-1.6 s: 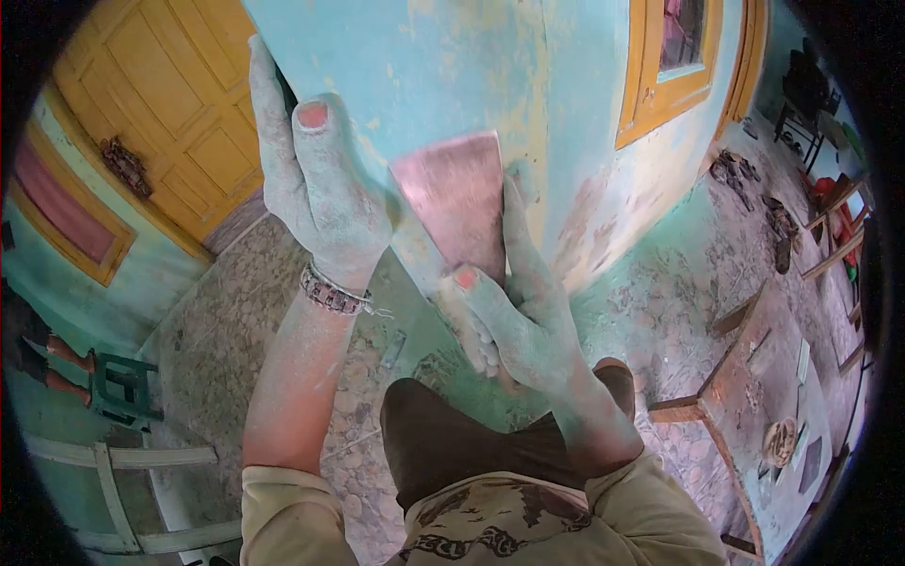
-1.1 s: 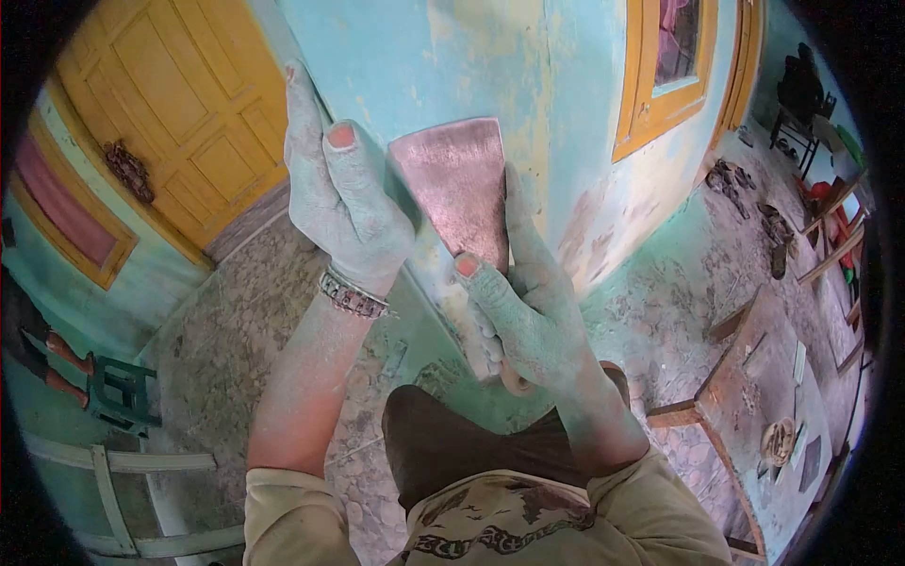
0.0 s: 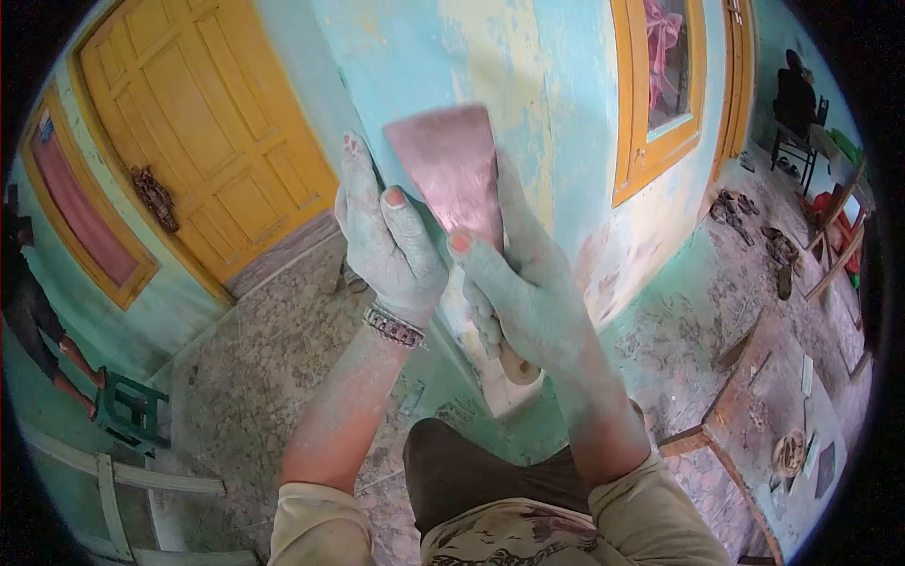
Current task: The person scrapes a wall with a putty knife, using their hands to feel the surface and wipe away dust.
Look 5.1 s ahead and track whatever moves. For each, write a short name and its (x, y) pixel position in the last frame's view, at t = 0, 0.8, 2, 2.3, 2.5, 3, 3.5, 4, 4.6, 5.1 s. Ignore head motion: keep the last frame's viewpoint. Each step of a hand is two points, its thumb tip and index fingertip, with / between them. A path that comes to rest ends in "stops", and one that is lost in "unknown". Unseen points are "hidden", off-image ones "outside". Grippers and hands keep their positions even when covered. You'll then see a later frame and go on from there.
metal putty knife with wooden handle: (464, 209) (461, 249) (448, 202) (530, 293) (559, 358) (581, 382) (550, 365) (493, 331) (505, 314) (509, 312)
left hand: (395, 191)/(349, 143) (375, 194)/(353, 149) (395, 193)/(355, 153) (398, 187)/(353, 149) (401, 191)/(352, 151) (444, 213)/(375, 154) (424, 163)/(359, 101) (443, 160)/(361, 105) (427, 169)/(374, 112) (421, 158)/(358, 109)
right hand: (461, 236)/(496, 161) (449, 267)/(491, 178) (440, 239)/(487, 160) (521, 322)/(560, 267) (551, 377)/(583, 333) (575, 402)/(601, 361) (564, 382)/(554, 344) (497, 340)/(488, 338) (508, 319)/(497, 318) (512, 313)/(502, 315)

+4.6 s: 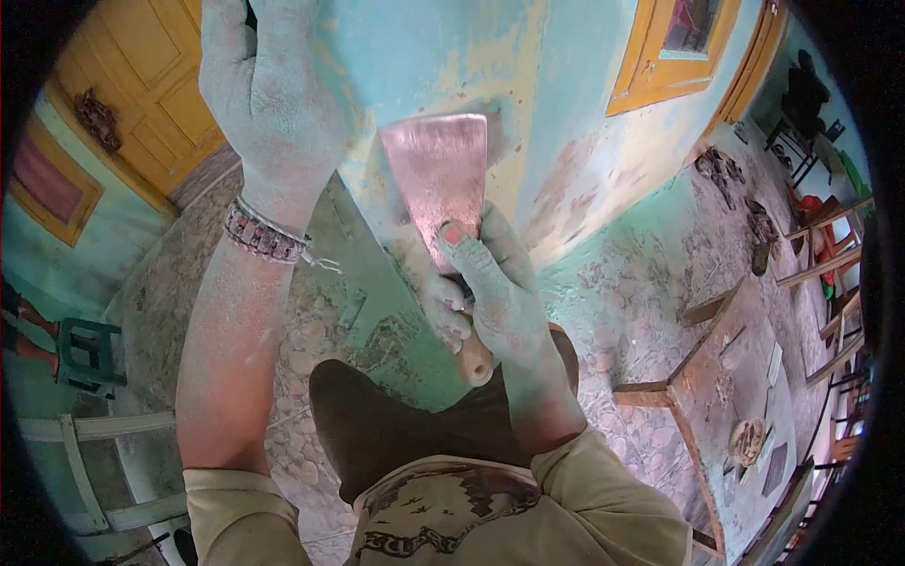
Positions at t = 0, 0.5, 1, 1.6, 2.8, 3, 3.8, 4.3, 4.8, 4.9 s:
metal putty knife with wooden handle: (448, 219) (456, 217) (461, 212) (466, 198) (465, 202) (464, 201) (453, 216) (447, 222) (441, 200) (444, 213)
right hand: (453, 227)/(438, 225) (460, 219)/(446, 221) (461, 217)/(447, 206) (470, 203)/(455, 202) (468, 196)/(457, 210) (463, 204)/(449, 202) (451, 213)/(434, 214) (447, 220)/(432, 226) (444, 199)/(423, 202) (443, 207)/(423, 208)

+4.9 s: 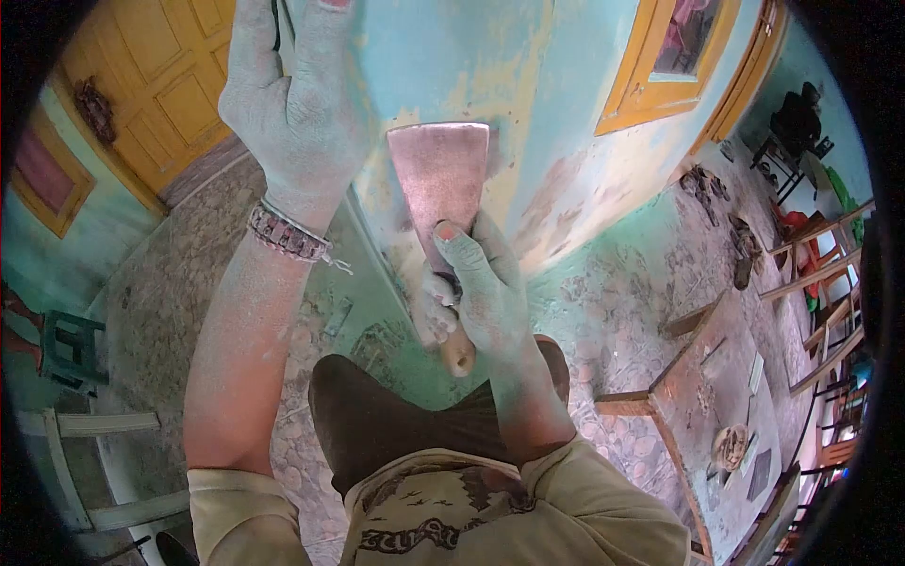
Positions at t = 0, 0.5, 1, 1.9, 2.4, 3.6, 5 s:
metal putty knife with wooden handle: (445, 221) (443, 217) (436, 216) (442, 279) (429, 266) (425, 249) (436, 245)
left hand: outside outside outside outside outside outside (329, 0)/outside
right hand: (447, 215)/(425, 216) (441, 215)/(431, 227) (436, 219)/(419, 222) (434, 290)/(431, 264) (419, 276)/(414, 261) (414, 255)/(412, 252) (425, 256)/(418, 247)

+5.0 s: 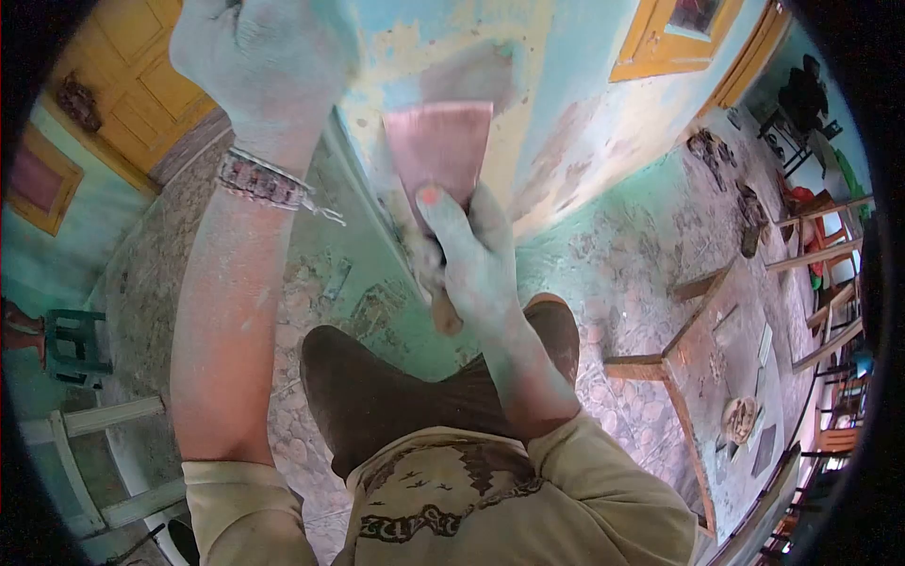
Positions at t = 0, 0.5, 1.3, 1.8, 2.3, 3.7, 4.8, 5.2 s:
metal putty knife with wooden handle: (441, 187) (444, 203) (519, 286) (482, 295) (449, 242) (434, 235) (429, 218) (425, 225)
right hand: (428, 199)/(420, 190) (431, 192)/(429, 202) (516, 279)/(510, 287) (469, 299)/(467, 292) (435, 243)/(433, 237) (415, 234)/(415, 219) (409, 227)/(406, 209) (399, 216)/(402, 207)

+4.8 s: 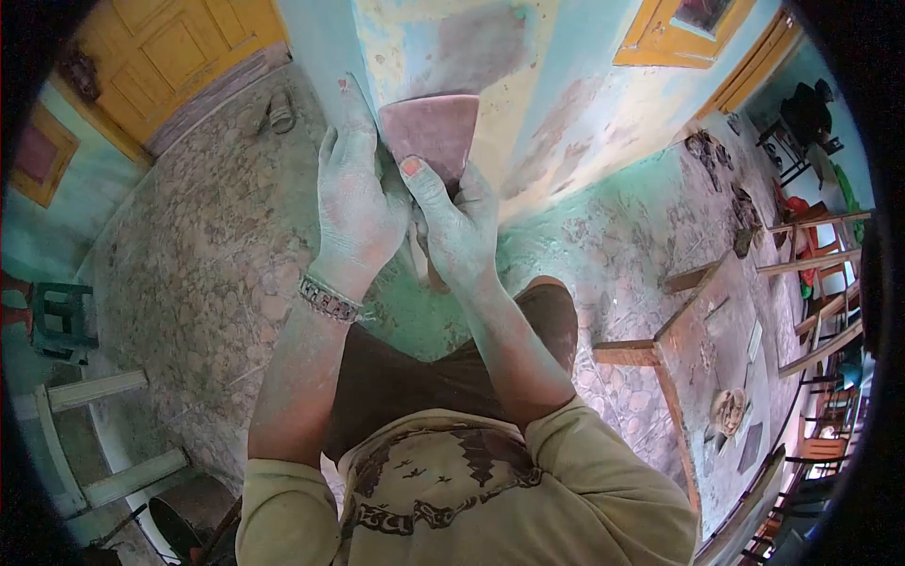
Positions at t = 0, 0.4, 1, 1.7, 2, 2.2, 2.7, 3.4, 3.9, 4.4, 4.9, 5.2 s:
metal putty knife with wooden handle: (434, 167) (431, 169) (434, 177) (440, 154) (439, 146) (442, 156) (439, 159) (512, 241) (451, 240) (451, 169) (450, 155) (445, 155)
left hand: (398, 168)/(356, 87) (396, 163)/(345, 83) (397, 168)/(347, 86) (400, 169)/(350, 88) (399, 174)/(345, 85) (400, 172)/(350, 88) (396, 165)/(344, 86) (367, 96)/(346, 56) unknown
right hand: (414, 172)/(411, 158) (407, 156)/(408, 151) (411, 170)/(411, 159) (417, 148)/(419, 156) (424, 138)/(421, 155) (421, 151)/(418, 142) (414, 145)/(412, 141) (534, 241)/(489, 256) (432, 256)/(454, 221) (426, 161)/(435, 157) (425, 155)/(429, 138) (423, 150)/(428, 136)

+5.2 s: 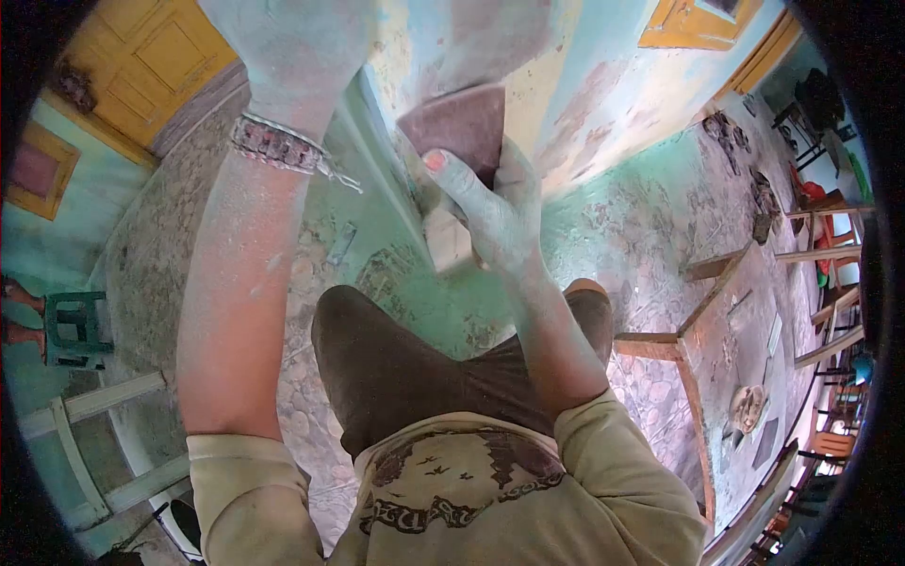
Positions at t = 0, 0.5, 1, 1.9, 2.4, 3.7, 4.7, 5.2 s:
metal putty knife with wooden handle: (464, 156) (456, 152) (451, 158) (442, 171) (442, 151) (466, 146) (476, 146) (473, 121)
right hand: (438, 151)/(443, 133) (424, 155)/(437, 139) (420, 158)/(432, 150) (409, 168)/(419, 152) (415, 150)/(419, 136) (438, 142)/(444, 132) (449, 137)/(456, 125) (447, 102)/(453, 111)

